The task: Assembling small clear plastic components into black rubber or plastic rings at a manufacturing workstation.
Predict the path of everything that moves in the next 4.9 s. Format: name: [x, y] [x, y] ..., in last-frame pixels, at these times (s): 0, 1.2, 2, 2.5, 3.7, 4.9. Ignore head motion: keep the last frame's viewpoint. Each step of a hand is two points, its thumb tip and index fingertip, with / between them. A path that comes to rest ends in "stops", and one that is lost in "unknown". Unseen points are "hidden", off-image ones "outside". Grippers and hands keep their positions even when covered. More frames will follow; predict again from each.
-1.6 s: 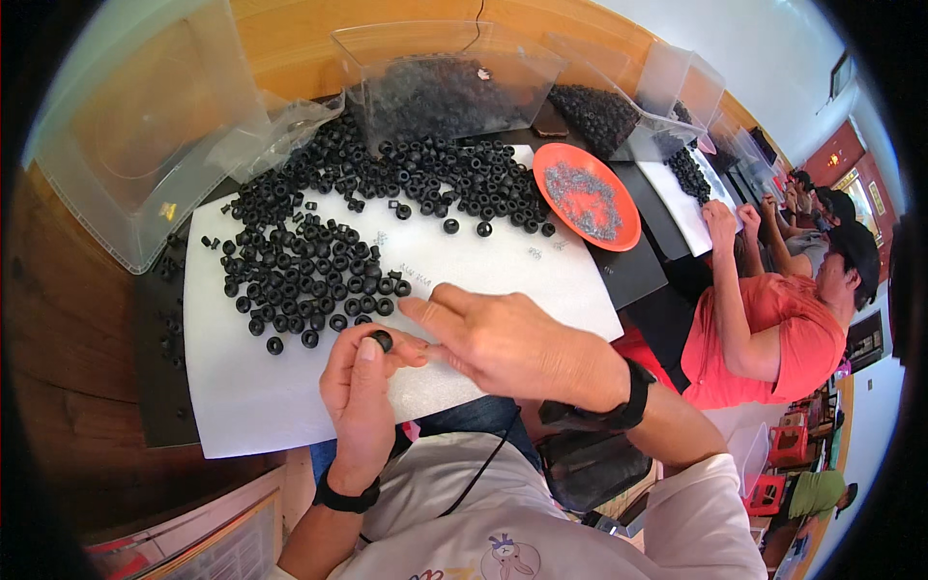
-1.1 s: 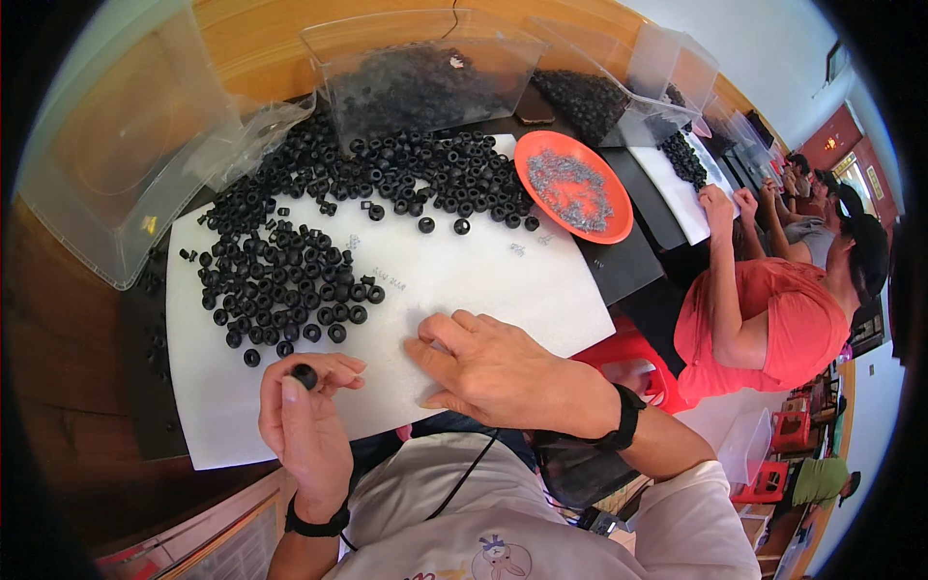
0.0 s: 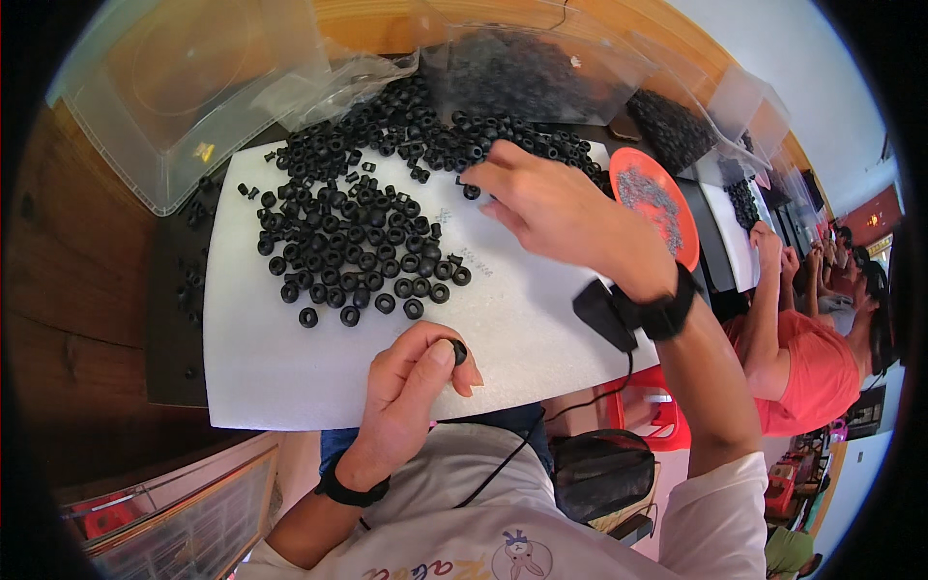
black plastic ring: [454, 352] [457, 364] [422, 357] [422, 353] [454, 350] [453, 354]
small silvery spring: [484, 271] hidden hidden hidden [476, 346] [456, 355]
black plastic ring: [471, 190] [518, 217] stops
left hand: [440, 344]/[466, 356] [445, 357]/[464, 367] [415, 345]/[436, 354] [414, 339]/[434, 358] [436, 341]/[467, 352] [441, 348]/[465, 358]
right hand: [499, 211]/[486, 184] [508, 270]/[504, 254] [483, 282]/[484, 263] [483, 283]/[481, 263] [493, 346]/[493, 348] [518, 193]/[502, 175]

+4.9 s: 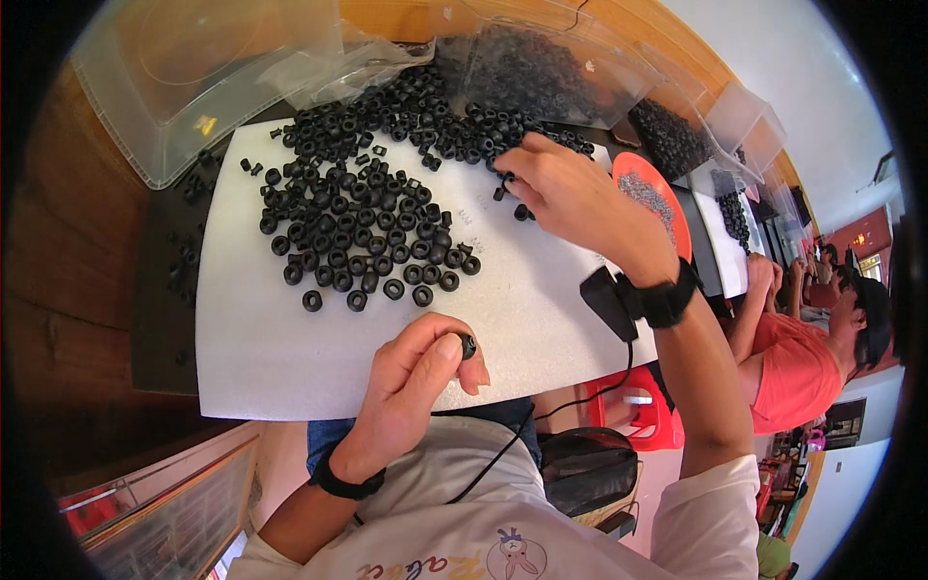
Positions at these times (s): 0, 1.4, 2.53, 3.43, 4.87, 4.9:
small black plastic insert: hidden hidden [502, 323] [485, 354] [472, 352] [472, 352]
left hand: [451, 338]/[473, 349] [437, 340]/[463, 349] [440, 334]/[467, 351] [440, 327]/[464, 365] [432, 320]/[455, 369] [434, 320]/[455, 370]
right hand: [525, 190]/[511, 172] [487, 188]/[476, 180] [512, 328]/[509, 312] [505, 359]/[496, 356] [493, 358]/[481, 350] [495, 358]/[483, 350]

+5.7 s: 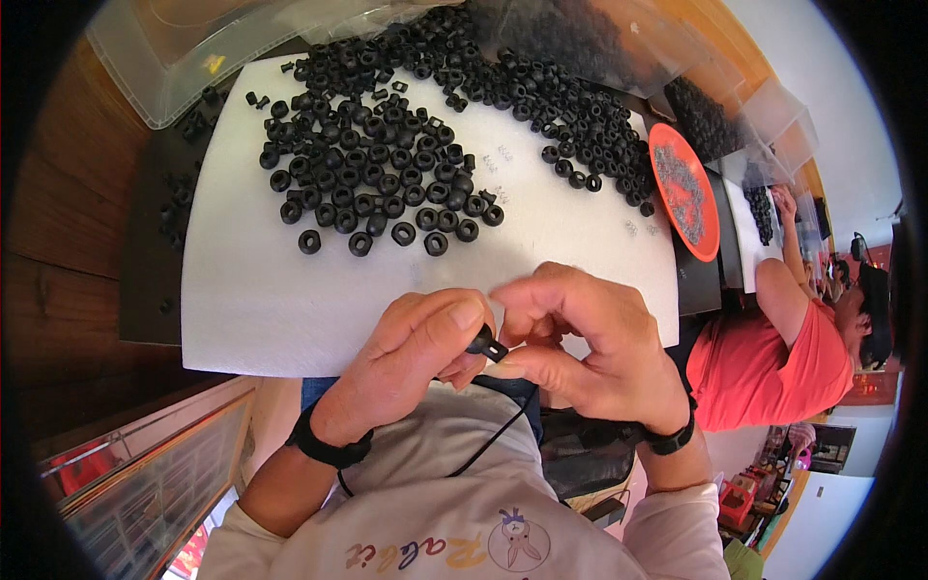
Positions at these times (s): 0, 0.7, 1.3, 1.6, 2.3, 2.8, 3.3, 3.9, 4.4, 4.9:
black plastic ring: [478, 339] [469, 339] [451, 323] [458, 319] [470, 298] [475, 285] [473, 281] [482, 322] [485, 347] [489, 342]
small black plastic insert: [496, 351] [478, 353] [458, 337] [468, 335] [487, 301] [487, 281] [488, 273] [500, 325] [501, 356] [497, 358]
left hand: [466, 294]/[470, 354] [458, 289]/[472, 361] [441, 288]/[454, 354] [432, 280]/[462, 346] [442, 276]/[488, 295] [452, 279]/[488, 280] [454, 275]/[485, 269] [455, 292]/[488, 332] [473, 310]/[480, 354] [480, 309]/[481, 343]
right hand: [503, 365]/[504, 310] [471, 376]/[469, 319] [452, 356]/[450, 302] [463, 350]/[470, 297] [484, 324]/[495, 275] [479, 313]/[496, 252] [477, 304]/[498, 246] [500, 345]/[520, 320] [489, 374]/[514, 355] [488, 375]/[524, 361]

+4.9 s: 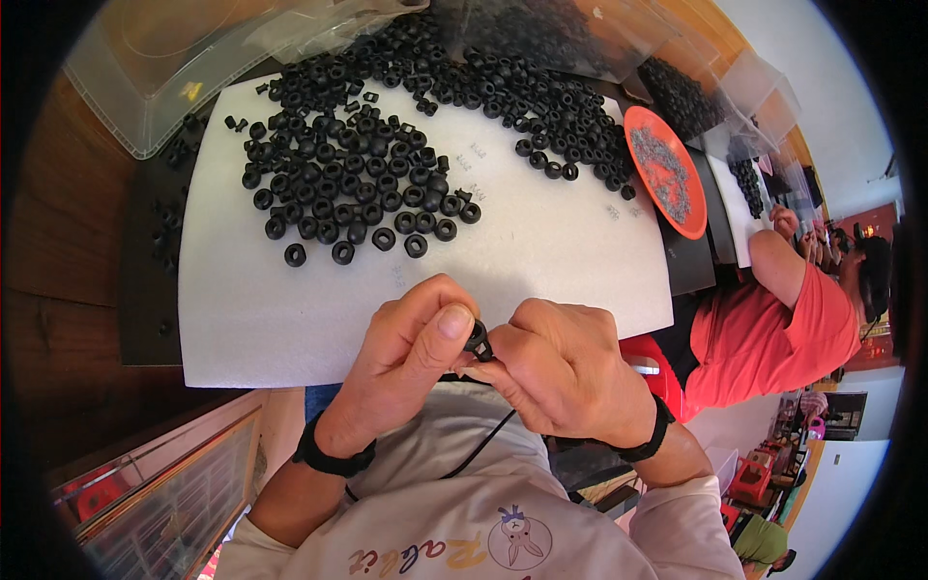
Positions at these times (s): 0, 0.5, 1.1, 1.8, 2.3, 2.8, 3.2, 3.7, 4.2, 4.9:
black plastic ring: [474, 336] [470, 338] [479, 337] [415, 325] [443, 332] [455, 305] [458, 283] [474, 278] [462, 272] [471, 284]
small black plastic insert: [483, 351] [474, 359] [483, 355] hidden hidden [473, 299] [472, 271] [485, 267] hidden hidden
left hand: [460, 304]/[468, 338] [458, 309]/[481, 336] [466, 310]/[487, 333] [414, 307]/[404, 328] [429, 301]/[438, 328] [433, 283]/[470, 309] [435, 272]/[462, 287] [468, 280]/[484, 275] [465, 281]/[474, 274] [471, 290]/[482, 281]
right hand: [477, 369]/[511, 352] [468, 372]/[479, 294] [477, 379]/[470, 294] [442, 352]/[431, 315] [456, 359]/[438, 304] [476, 326]/[486, 281] [466, 319]/[483, 248] [479, 307]/[487, 246] [479, 304]/[483, 254] [499, 314]/[498, 271]

